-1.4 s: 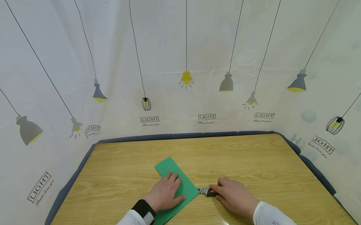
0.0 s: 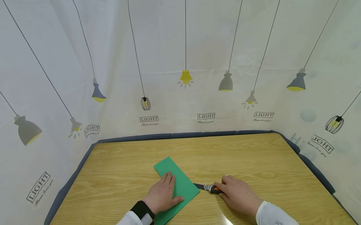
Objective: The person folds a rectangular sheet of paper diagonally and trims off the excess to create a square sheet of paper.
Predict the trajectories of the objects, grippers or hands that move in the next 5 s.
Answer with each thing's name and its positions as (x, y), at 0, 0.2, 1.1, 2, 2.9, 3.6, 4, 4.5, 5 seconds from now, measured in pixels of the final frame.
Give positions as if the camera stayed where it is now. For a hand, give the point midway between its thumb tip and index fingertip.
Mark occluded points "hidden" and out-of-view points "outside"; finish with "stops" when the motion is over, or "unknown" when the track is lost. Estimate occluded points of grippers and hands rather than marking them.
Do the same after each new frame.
utility knife with black and orange handle: (218, 190) (219, 190) (208, 187) (213, 186) (212, 189) (212, 190) (212, 190) (216, 187) (214, 187)
right hand: (215, 186) (214, 186) (205, 183) (209, 181) (208, 185) (208, 186) (208, 186) (211, 183) (210, 183)

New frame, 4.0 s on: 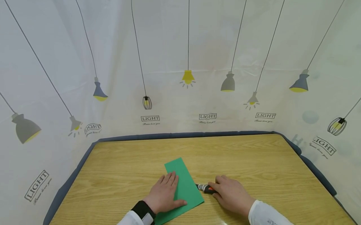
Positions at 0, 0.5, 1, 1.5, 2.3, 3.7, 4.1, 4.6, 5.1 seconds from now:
utility knife with black and orange handle: (213, 190) (217, 187) (215, 188) (209, 186) (209, 184) (213, 184) (209, 182) (205, 180) (206, 179)
right hand: (209, 186) (212, 183) (211, 184) (205, 182) (205, 181) (208, 180) (205, 178) (201, 176) (202, 175)

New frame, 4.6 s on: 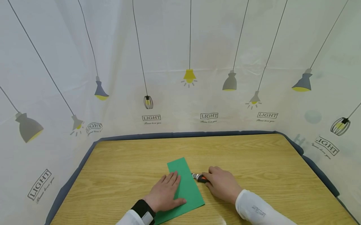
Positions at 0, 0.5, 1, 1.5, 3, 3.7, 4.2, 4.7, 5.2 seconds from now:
utility knife with black and orange handle: (206, 180) (207, 179) (212, 177) (210, 177) (207, 172) (209, 172) (205, 170) (201, 167) (202, 167)
right hand: (203, 176) (203, 175) (208, 174) (207, 174) (204, 168) (206, 168) (201, 167) (198, 165) (199, 164)

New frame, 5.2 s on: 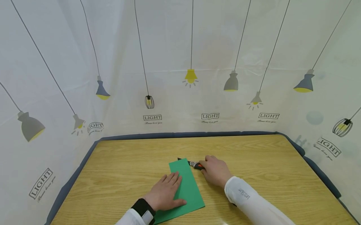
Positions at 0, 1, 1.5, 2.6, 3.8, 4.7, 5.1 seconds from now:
utility knife with black and orange handle: (202, 167) (237, 163) (252, 171) stops
narrow green paper strip: hidden hidden hidden hidden (189, 184) (199, 184) (208, 184)
right hand: (200, 164) (233, 163) (248, 171) (246, 172) (185, 190) (195, 188) unknown

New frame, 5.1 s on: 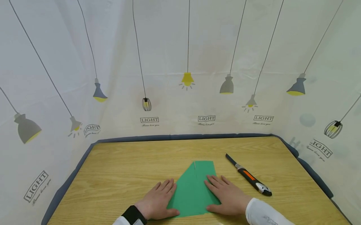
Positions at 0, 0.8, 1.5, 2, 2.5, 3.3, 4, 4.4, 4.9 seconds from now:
narrow green paper strip: (204, 186) (221, 186) stops

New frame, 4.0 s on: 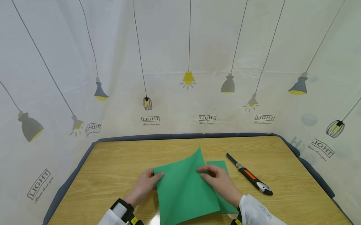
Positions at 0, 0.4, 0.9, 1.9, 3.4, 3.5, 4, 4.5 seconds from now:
left hand: (165, 169) (161, 169) (159, 169) (160, 170) (179, 195) (178, 196) (176, 197) unknown
right hand: (198, 169) (198, 175) (197, 179) (198, 178) (192, 177) stops

